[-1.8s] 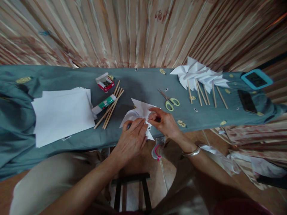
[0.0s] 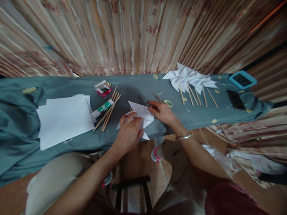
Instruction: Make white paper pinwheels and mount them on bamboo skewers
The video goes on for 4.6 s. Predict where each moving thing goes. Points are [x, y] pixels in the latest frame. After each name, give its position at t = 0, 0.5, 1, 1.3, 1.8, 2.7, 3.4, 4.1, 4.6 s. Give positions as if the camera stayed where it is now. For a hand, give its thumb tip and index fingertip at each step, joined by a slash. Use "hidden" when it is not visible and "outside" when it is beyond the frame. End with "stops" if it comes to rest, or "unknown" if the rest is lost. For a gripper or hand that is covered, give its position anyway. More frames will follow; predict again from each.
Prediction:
white paper pinwheel without a stick: [139, 118] [141, 121] [138, 124] [142, 114] stops
left hand: [141, 128]/[143, 121] [142, 125]/[142, 116] [125, 119]/[120, 105] [126, 117]/[122, 103] [140, 129]/[145, 126] [141, 133]/[142, 134] [135, 123]/[143, 117] [138, 122]/[145, 114] [138, 120]/[143, 110]
right hand: [149, 109]/[147, 104] [156, 118]/[154, 116] [155, 128]/[156, 127] [151, 135]/[151, 139] [148, 136]/[144, 124] [149, 121]/[145, 120] [148, 119]/[149, 117] stops

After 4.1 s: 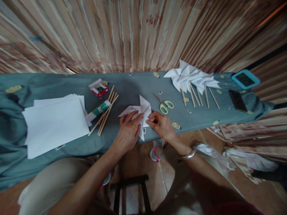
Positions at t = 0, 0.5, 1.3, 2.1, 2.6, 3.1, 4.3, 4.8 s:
left hand: [138, 126]/[144, 116] [137, 124]/[142, 112] [138, 123]/[141, 112] [140, 122]/[142, 110] [138, 121]/[144, 114] [133, 117]/[137, 109] [136, 123]/[141, 118] [140, 122]/[143, 118]
right hand: [148, 122]/[149, 119] [148, 121]/[149, 119] [148, 122]/[148, 119] [155, 115]/[152, 110] [155, 110]/[154, 103] [161, 99]/[160, 94] [148, 121]/[147, 120] [148, 120]/[149, 119]

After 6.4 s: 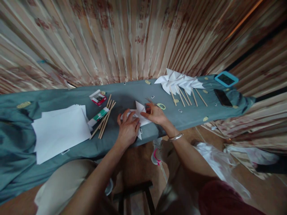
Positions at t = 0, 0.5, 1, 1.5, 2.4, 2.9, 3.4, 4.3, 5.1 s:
white paper pinwheel without a stick: [139, 117] [138, 116] [138, 116] [136, 112] [119, 118] [113, 123] [105, 138] [102, 143] [102, 142]
left hand: [139, 123]/[140, 121] [138, 122]/[139, 121] [134, 118]/[127, 106] [125, 114]/[112, 107] [120, 122]/[117, 117] [110, 125]/[109, 117] [102, 141]/[105, 134] [98, 145]/[104, 135] [99, 144]/[104, 135]

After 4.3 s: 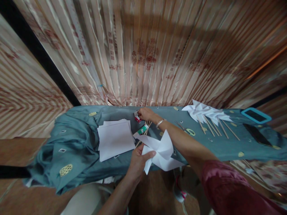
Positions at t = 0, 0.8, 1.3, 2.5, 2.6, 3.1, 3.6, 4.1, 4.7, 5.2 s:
white paper pinwheel without a stick: [157, 152] [156, 151] [156, 150] [168, 133] [169, 133] [169, 133] [168, 133] [165, 133] [162, 134] [162, 135]
small metal thumbtack: hidden hidden hidden hidden [179, 139] [173, 136] [173, 137] hidden hidden hidden
left hand: [158, 152]/[155, 146] [158, 152]/[154, 146] [157, 151]/[153, 145] [170, 135]/[165, 132] [171, 134]/[167, 133] [170, 135]/[166, 135] [170, 136]/[167, 135] [167, 134]/[164, 133] [163, 136]/[160, 133] [162, 136]/[160, 134]
right hand: [141, 117]/[139, 117] [139, 118]/[138, 119] [140, 115]/[139, 117] [187, 137]/[183, 136] [181, 140]/[177, 139] [175, 138]/[174, 136] [174, 139]/[175, 137] [176, 150]/[175, 151] unknown

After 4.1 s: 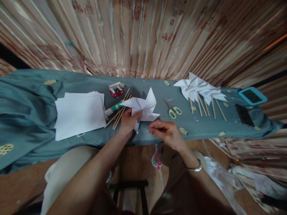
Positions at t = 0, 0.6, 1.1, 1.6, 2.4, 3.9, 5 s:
white paper pinwheel without a stick: [143, 110] [138, 111] [138, 113] [135, 113] [134, 115] [145, 112] [146, 115]
left hand: [144, 111]/[142, 110] [139, 113]/[137, 110] [137, 114]/[136, 111] [138, 113]/[136, 113] [135, 115]/[134, 114] [146, 114]/[145, 111] [148, 116]/[146, 112]

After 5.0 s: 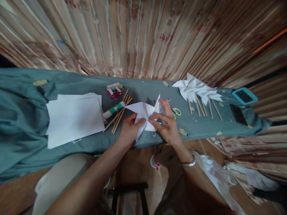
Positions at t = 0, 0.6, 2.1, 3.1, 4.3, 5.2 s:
white paper pinwheel without a stick: [147, 118] [147, 119] [142, 115] [143, 114] [144, 116] [145, 116]
small metal thumbtack: hidden [148, 119] [143, 117] [142, 116] [144, 118] [145, 118]

